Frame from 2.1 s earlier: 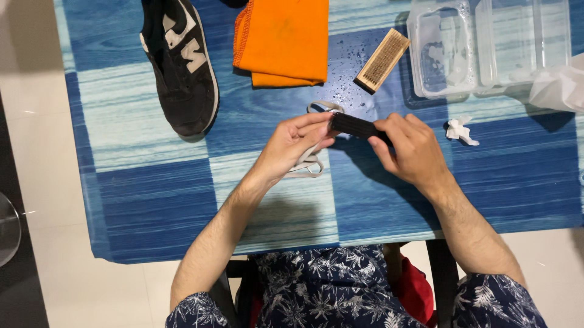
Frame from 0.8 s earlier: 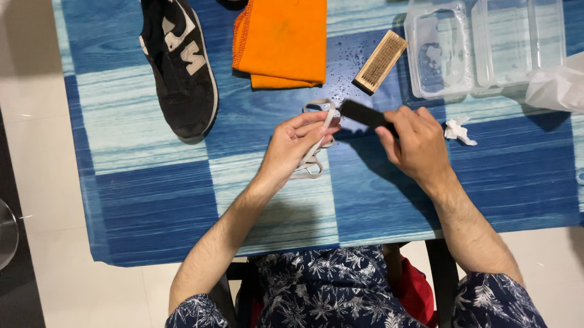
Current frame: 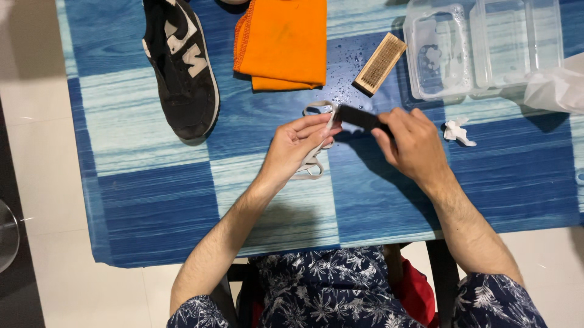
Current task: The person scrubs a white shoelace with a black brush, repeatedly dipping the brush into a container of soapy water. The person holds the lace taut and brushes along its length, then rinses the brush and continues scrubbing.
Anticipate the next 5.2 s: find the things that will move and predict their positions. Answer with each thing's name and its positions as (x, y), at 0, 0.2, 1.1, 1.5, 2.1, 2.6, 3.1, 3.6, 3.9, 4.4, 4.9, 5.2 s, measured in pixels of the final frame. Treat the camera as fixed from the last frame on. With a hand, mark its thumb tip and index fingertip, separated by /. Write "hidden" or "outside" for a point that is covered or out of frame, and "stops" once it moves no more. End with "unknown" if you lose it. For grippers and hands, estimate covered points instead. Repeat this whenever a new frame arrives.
black scrub brush: (364, 119) (370, 116) (365, 116) (369, 119) (372, 113) (360, 130) (368, 121) (361, 121) (377, 114) (367, 126) (363, 127) (368, 120)
left hand: (328, 131)/(331, 114) (329, 131)/(332, 114) (331, 135)/(334, 115) (331, 135)/(333, 115) (334, 137)/(335, 118) (330, 137)/(331, 117) (331, 135)/(332, 116) (331, 137)/(331, 117) (325, 134)/(330, 120) (328, 138)/(333, 123) (332, 142)/(336, 116) (334, 146)/(338, 118)

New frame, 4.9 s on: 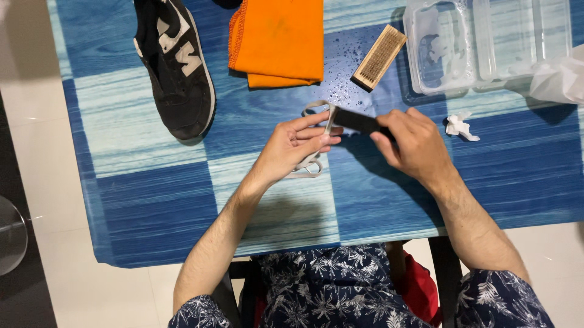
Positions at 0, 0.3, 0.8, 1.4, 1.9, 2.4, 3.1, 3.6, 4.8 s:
right hand: (372, 133)/(376, 122) (377, 129)/(382, 116) (379, 132)/(385, 121) (382, 128)/(383, 121) (383, 128)/(379, 118) (375, 132)/(380, 115) (371, 134)/(373, 123) (377, 129)/(381, 115) (373, 132)/(374, 121)

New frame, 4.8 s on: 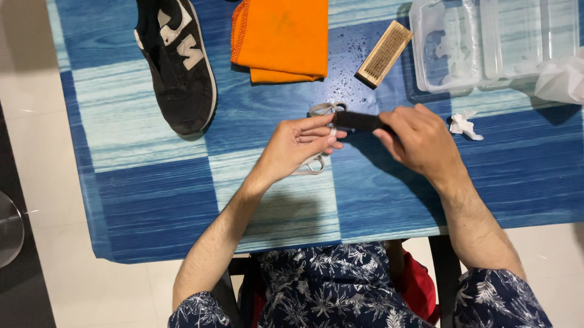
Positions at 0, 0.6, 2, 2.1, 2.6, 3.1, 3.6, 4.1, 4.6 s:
black scrub brush: (363, 122) (358, 132) (375, 113) (369, 123) (373, 112) (384, 105) (375, 110) (371, 113) (361, 119)
white shoelace: (319, 155) (317, 157) (335, 139) (335, 140) (335, 140) (336, 139) (315, 146) stops
left hand: (334, 142)/(337, 116) (333, 143)/(336, 118) (340, 151)/(342, 117) (340, 152)/(341, 117) (338, 153)/(342, 121) (339, 152)/(341, 121) (325, 128)/(330, 124) (330, 136)/(335, 121) (326, 129)/(329, 118)
right hand: (378, 130)/(379, 118) (374, 137)/(374, 128) (385, 125)/(391, 112) (381, 132)/(386, 119) (385, 123)/(389, 111) (393, 118)/(399, 109) (385, 119)/(391, 113) (382, 121)/(388, 115) (372, 128)/(376, 119)

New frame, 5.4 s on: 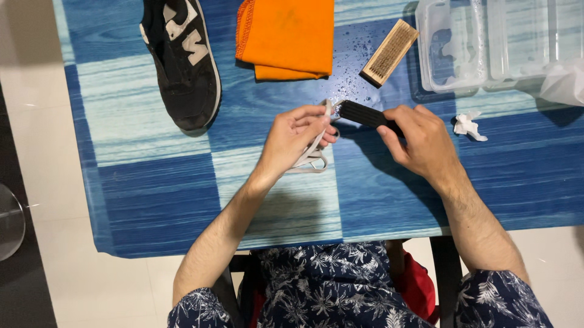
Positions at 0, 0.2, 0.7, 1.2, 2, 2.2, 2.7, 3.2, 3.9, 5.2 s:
black scrub brush: (368, 117) (366, 117) (369, 116) (365, 118) (373, 120) (370, 114) (365, 128) (371, 112) (373, 117) (366, 115)
left hand: (327, 121)/(330, 110) (329, 123)/(331, 104) (332, 129)/(334, 105) (336, 132)/(338, 111) stops

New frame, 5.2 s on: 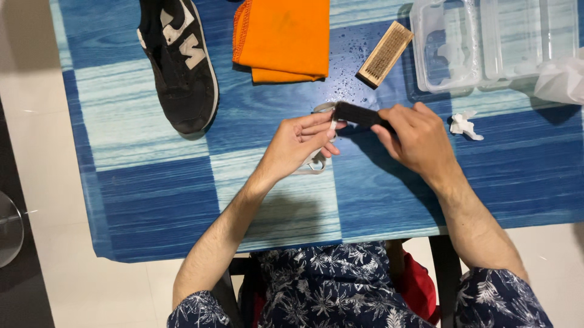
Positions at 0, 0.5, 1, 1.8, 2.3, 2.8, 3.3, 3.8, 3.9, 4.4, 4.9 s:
black scrub brush: (363, 117) (370, 113) (364, 113) (375, 110) (367, 114) (375, 116) (366, 119) (365, 125) (365, 116) (374, 115) (367, 114)
right hand: (375, 125)/(379, 115) (381, 124)/(388, 113) (376, 124)/(381, 114) (384, 123)/(391, 112) (377, 124)/(385, 116) (386, 127)/(392, 114) (377, 128)/(383, 119) (378, 133)/(382, 123) (376, 126)/(382, 116) (386, 125)/(391, 115) (378, 125)/(384, 115)

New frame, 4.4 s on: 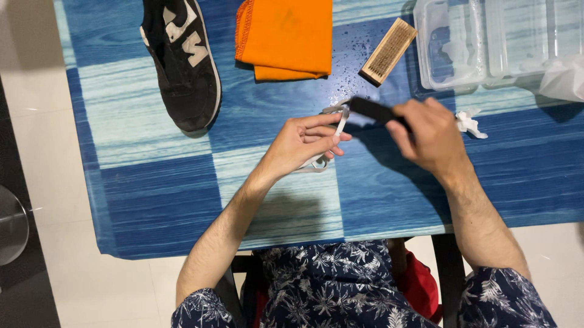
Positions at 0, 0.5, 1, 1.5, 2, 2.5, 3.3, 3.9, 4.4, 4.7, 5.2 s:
black scrub brush: (377, 112) (370, 112) (381, 104) (365, 126) (372, 113) (368, 126) (370, 109) (368, 90) (361, 98) (361, 96) (362, 107)
left hand: (339, 142)/(344, 117) (338, 143)/(344, 117) (329, 126)/(335, 122) (334, 135)/(338, 117) (338, 143)/(340, 114) (339, 143)/(341, 114) (336, 133)/(336, 105) (330, 121)/(331, 101) (335, 123)/(332, 95) (332, 120)/(332, 96) (331, 125)/(333, 95)
right hand: (389, 122)/(394, 113) (381, 122)/(387, 113) (390, 114)/(396, 109) (377, 133)/(382, 125) (383, 124)/(390, 112) (380, 134)/(384, 123) (380, 120)/(382, 106) (380, 99)/(379, 84) (377, 106)/(378, 92) (379, 105)/(379, 91) (379, 112)/(380, 99)

